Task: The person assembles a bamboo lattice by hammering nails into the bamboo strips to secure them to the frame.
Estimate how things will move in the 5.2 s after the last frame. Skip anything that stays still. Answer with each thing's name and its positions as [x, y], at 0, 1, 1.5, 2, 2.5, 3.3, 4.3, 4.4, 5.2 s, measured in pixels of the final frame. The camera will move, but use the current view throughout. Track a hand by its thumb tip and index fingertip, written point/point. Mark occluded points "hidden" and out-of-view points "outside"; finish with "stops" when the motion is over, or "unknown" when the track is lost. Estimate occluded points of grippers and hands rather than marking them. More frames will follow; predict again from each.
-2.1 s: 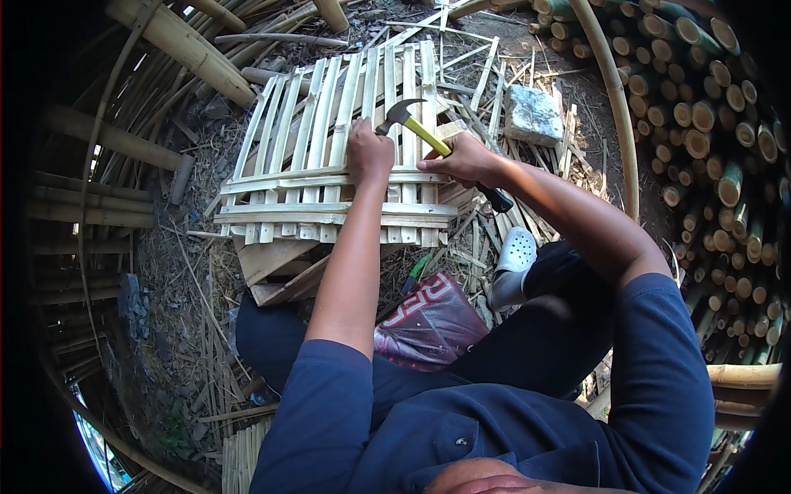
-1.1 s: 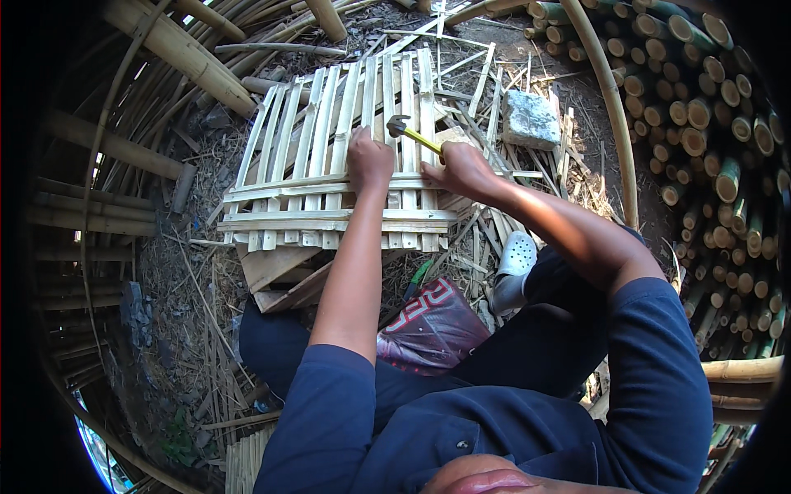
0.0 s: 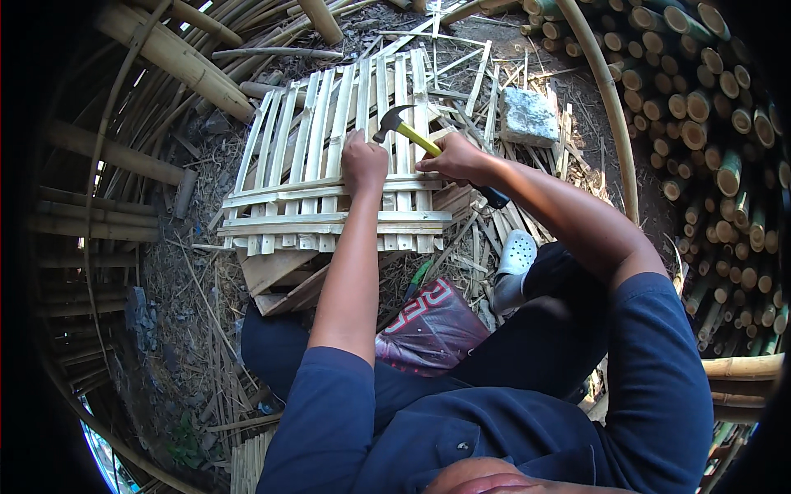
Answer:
claw hammer with yellow and black handle: [428, 146] [434, 130] [449, 139] [447, 113] [450, 133] [456, 138] [445, 111] [444, 108] [446, 103]
right hand: [418, 167]/[431, 171] [431, 143]/[441, 151] [465, 146]/[455, 143] [456, 134]/[450, 133] [457, 139]/[454, 139] [460, 141]/[455, 137] [453, 129]/[445, 125] stops

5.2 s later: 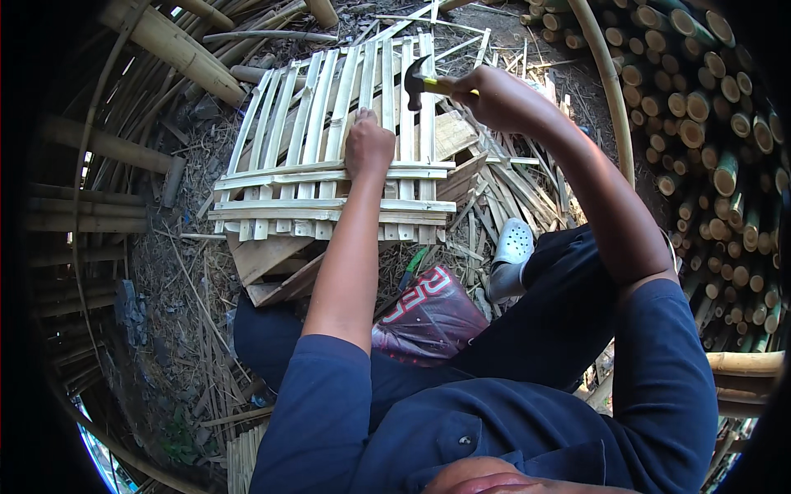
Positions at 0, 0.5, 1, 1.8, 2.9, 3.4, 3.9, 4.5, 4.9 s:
claw hammer with yellow and black handle: [452, 88] [461, 128] [452, 100] [454, 85] [461, 138] [449, 82] [461, 141] [455, 94] [434, 136]
right hand: [464, 113]/[456, 113] [464, 129]/[455, 124] [463, 113]/[453, 109] [464, 109]/[454, 104] [465, 130]/[459, 127] [464, 117]/[457, 109] [468, 141]/[460, 137] [448, 114]/[453, 105] [418, 163]/[435, 162]

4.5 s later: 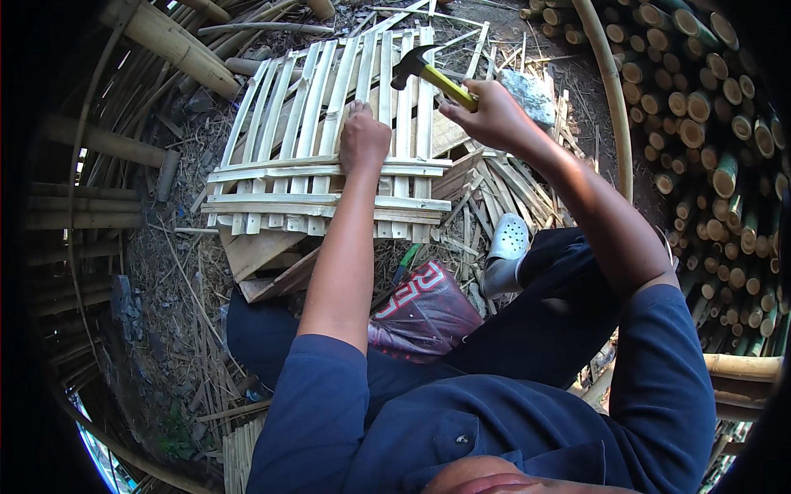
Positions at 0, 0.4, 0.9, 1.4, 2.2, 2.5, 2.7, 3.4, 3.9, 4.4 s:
claw hammer with yellow and black handle: [451, 88] [429, 129] [428, 132] [426, 132] [429, 137] [428, 136] [430, 136] [420, 135] [420, 134] [432, 116]
right hand: [443, 107]/[449, 98] [413, 157]/[430, 156] [418, 159]/[432, 158] [420, 156]/[431, 158] [417, 155]/[432, 162] [418, 154]/[428, 161] [417, 154]/[431, 161] [417, 159]/[441, 160] [419, 155]/[439, 160] [438, 123]/[449, 123]

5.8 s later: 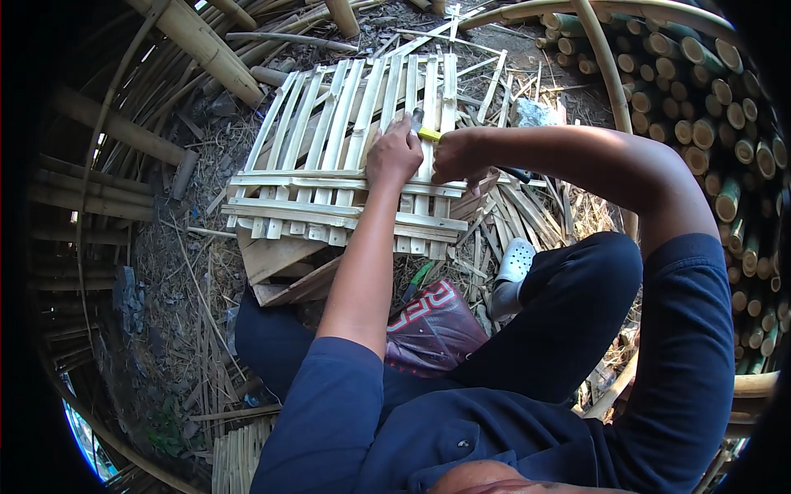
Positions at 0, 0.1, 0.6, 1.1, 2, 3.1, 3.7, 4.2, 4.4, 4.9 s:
claw hammer with yellow and black handle: [436, 137] [436, 136] [442, 136] [448, 138] [442, 136] [450, 141] [453, 143] [467, 108] [497, 131] [495, 190]
left hand: [412, 133]/[405, 112] [411, 133]/[404, 112] [414, 131]/[406, 112] [414, 131]/[407, 113] [413, 130]/[406, 112] [411, 134]/[405, 115] [401, 132]/[391, 118] [392, 130]/[383, 115] [402, 136]/[397, 113] [408, 133]/[398, 115]
right hand: [479, 191]/[451, 175] [478, 193]/[449, 175] [475, 196]/[456, 172] [477, 197]/[468, 179] [447, 175]/[458, 169] [439, 186]/[454, 181] [467, 164]/[485, 151] [477, 129]/[495, 135] [492, 147]/[520, 162] [499, 194]/[531, 190]

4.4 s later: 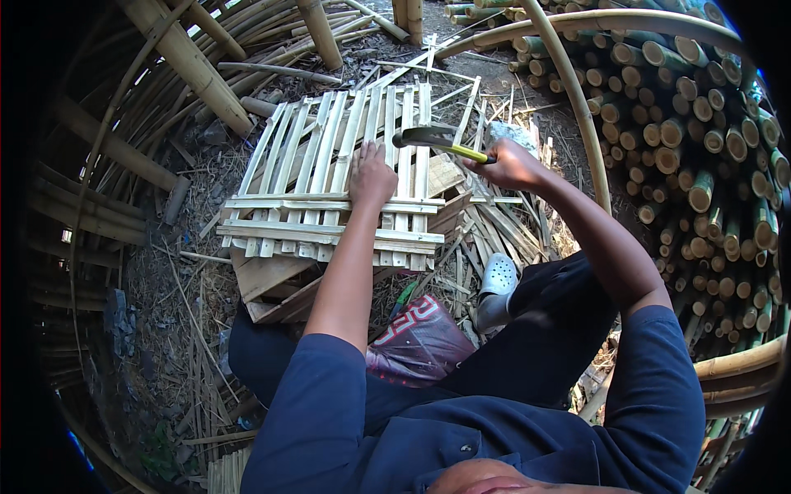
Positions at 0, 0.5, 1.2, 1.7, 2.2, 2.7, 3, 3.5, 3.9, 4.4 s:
claw hammer with yellow and black handle: [467, 152] [469, 206] [482, 211] [478, 195] [485, 216] [476, 214] [477, 214] [477, 212] [473, 210] [475, 194]
right hand: [463, 167]/[490, 178] [473, 209]/[503, 204] [489, 213]/[513, 201] [486, 206]/[512, 188] [488, 217]/[510, 190] [482, 218]/[506, 192] [483, 218]/[505, 192] [483, 215]/[506, 191] [481, 216]/[504, 192] [482, 203]/[508, 185]

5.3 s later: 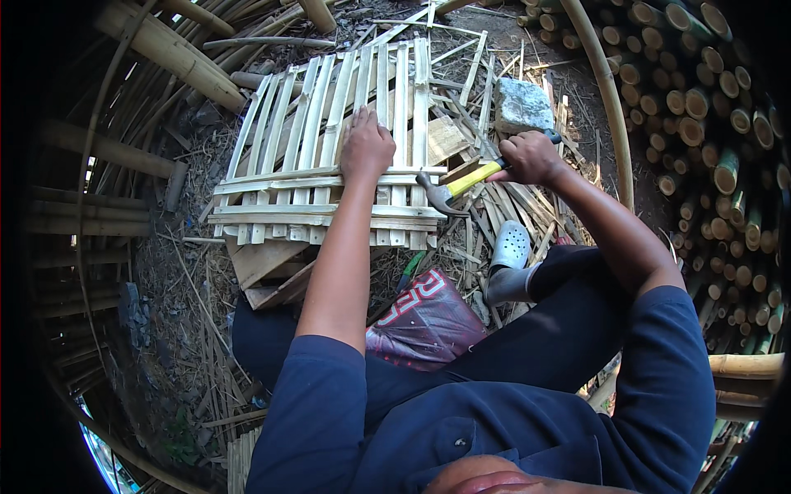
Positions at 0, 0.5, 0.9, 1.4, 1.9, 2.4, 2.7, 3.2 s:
claw hammer with yellow and black handle: [478, 175] [478, 170] [478, 167] [483, 166] [481, 136] [467, 179] [471, 175] [458, 189]
right hand: [487, 182]/[514, 156] [488, 182]/[514, 156] [487, 179]/[515, 156] [487, 172]/[517, 156] [483, 163]/[487, 189] [479, 217]/[472, 176] [482, 210]/[480, 169] [482, 229]/[462, 189]

